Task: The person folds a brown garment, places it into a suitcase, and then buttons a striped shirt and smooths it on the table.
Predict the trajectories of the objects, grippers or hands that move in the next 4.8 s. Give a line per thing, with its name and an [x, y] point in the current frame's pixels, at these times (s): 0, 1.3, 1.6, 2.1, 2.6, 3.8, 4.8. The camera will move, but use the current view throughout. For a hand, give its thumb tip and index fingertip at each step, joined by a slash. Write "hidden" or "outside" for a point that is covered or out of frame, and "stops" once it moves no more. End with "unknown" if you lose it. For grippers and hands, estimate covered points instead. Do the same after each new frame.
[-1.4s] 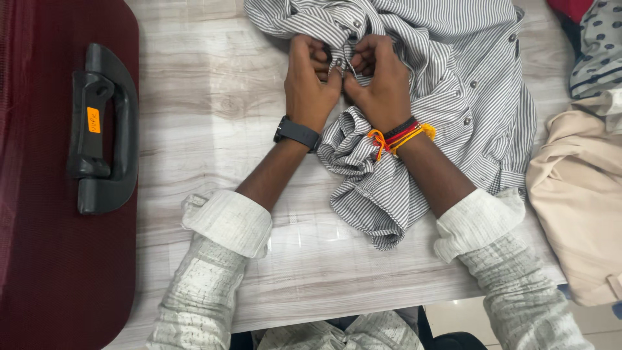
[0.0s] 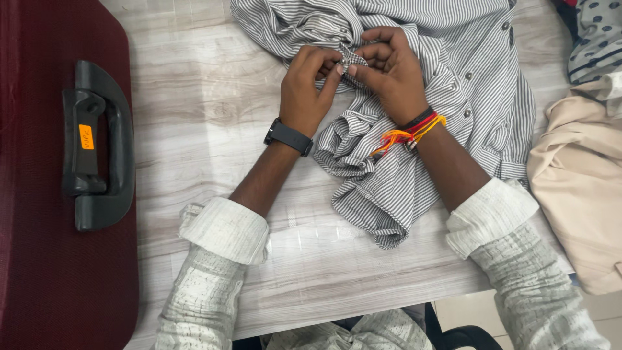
left hand: [340, 67]/[339, 57] [344, 59]/[328, 45] [346, 66]/[339, 64] [344, 72]/[343, 63] [355, 82]/[359, 68] [347, 68]/[340, 56] [353, 69]/[347, 60]
right hand: [353, 71]/[366, 36] [352, 68]/[368, 46] [349, 70]/[365, 56] [351, 78]/[365, 54] [361, 79]/[373, 60] [369, 63]/[374, 51] [364, 66]/[383, 43]

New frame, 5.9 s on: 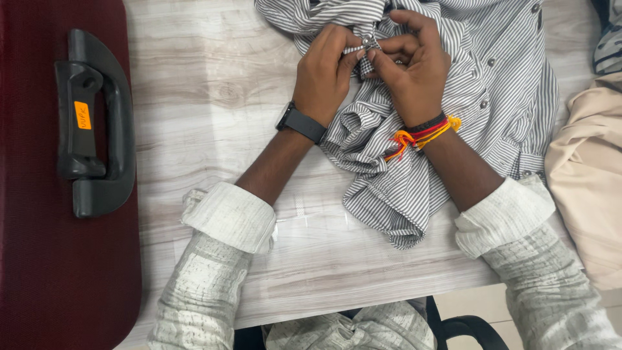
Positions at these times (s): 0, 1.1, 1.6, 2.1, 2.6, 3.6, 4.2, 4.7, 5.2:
right hand: [374, 52]/[396, 14] [370, 56]/[385, 25] [366, 52]/[372, 43] [373, 52]/[374, 47] [376, 54]/[378, 49] [376, 52]/[377, 38] [375, 50]/[378, 42] stops

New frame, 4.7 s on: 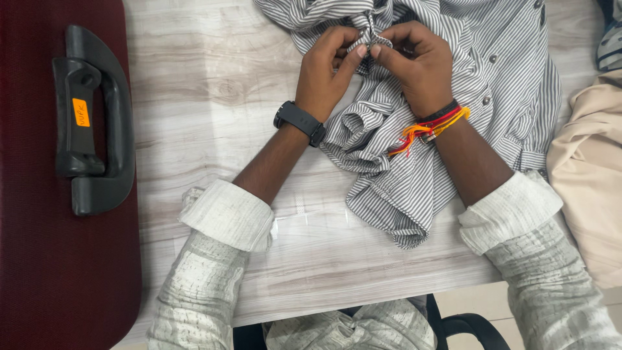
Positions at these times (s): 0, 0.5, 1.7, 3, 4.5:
left hand: [365, 48]/[361, 41] [365, 46]/[358, 43] [368, 51]/[353, 43] [361, 56]/[357, 43] [365, 61]/[358, 55]

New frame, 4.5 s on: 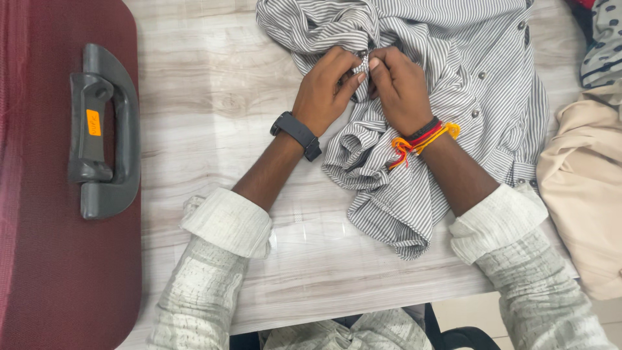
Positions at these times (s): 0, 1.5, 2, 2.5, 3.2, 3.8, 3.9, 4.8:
gray and white striped shirt: [439, 89] [294, 85] [288, 87] [295, 87] [287, 87] [297, 97] stops
left hand: [364, 75]/[357, 69] [368, 71]/[384, 52] [357, 69]/[346, 49] [323, 19]/outside [330, 63]/[330, 49] [211, 24]/[213, 37] [208, 29]/[208, 40] [190, 69]/[194, 43]
right hand: [374, 62]/[369, 63] [393, 88]/[407, 70] [405, 27]/[398, 5] [394, 49]/[389, 12] [416, 65]/[427, 65] [312, 137]/[310, 119] [315, 135]/[314, 119] [359, 88]/[383, 51]

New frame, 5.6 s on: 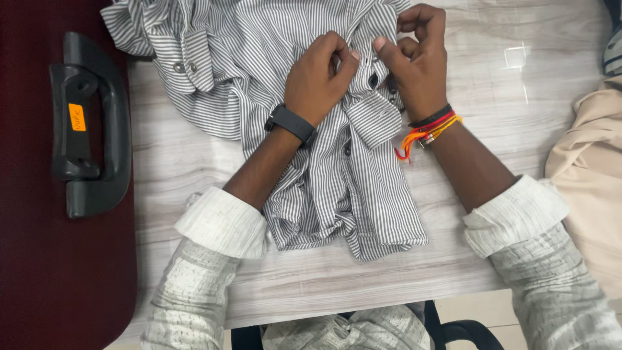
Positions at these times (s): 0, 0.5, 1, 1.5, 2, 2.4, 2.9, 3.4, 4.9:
left hand: [357, 54]/[344, 57] [370, 76]/[359, 74] [356, 53]/[358, 55] [355, 46]/[349, 57] [360, 50]/[359, 53] [357, 49]/[356, 58] [357, 50]/[358, 59] [362, 71]/[366, 63] [368, 75]/[369, 59]
right hand: [381, 42]/[405, 18] [377, 76]/[384, 52] [376, 62]/[384, 50] [372, 68]/[379, 60] [372, 68]/[380, 60] [371, 72]/[378, 68] [373, 67]/[379, 61] [370, 71]/[386, 62] [376, 73]/[385, 65]

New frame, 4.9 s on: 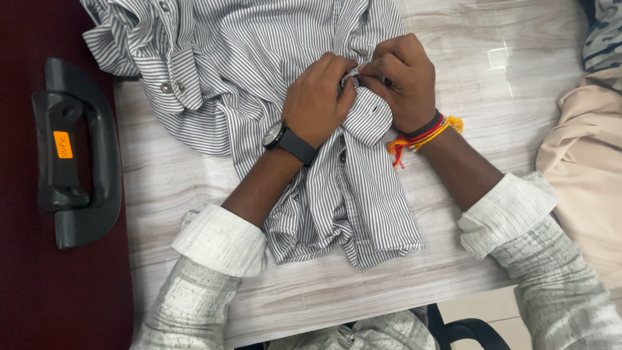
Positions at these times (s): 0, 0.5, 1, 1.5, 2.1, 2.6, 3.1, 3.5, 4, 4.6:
gray and white striped shirt: [277, 86] [281, 83] [274, 83] [263, 84] [264, 84] [264, 83] [267, 85] [271, 85] stops
left hand: [351, 80]/[351, 64] [380, 115]/[381, 81] [319, 73]/[331, 67] [320, 48]/[320, 31] [320, 45]/[317, 35] [322, 46]/[320, 37] [338, 56]/[336, 44] [350, 75]/[351, 61] [354, 76]/[356, 64] [353, 75]/[350, 57]
right hand: [359, 78]/[367, 70] [400, 40]/[405, 36] [405, 75]/[398, 63] [381, 87]/[374, 80] [371, 102]/[356, 88] [361, 99]/[359, 88] [376, 75]/[369, 68] [371, 73]/[378, 63] [373, 68]/[378, 61] [366, 72]/[369, 66]

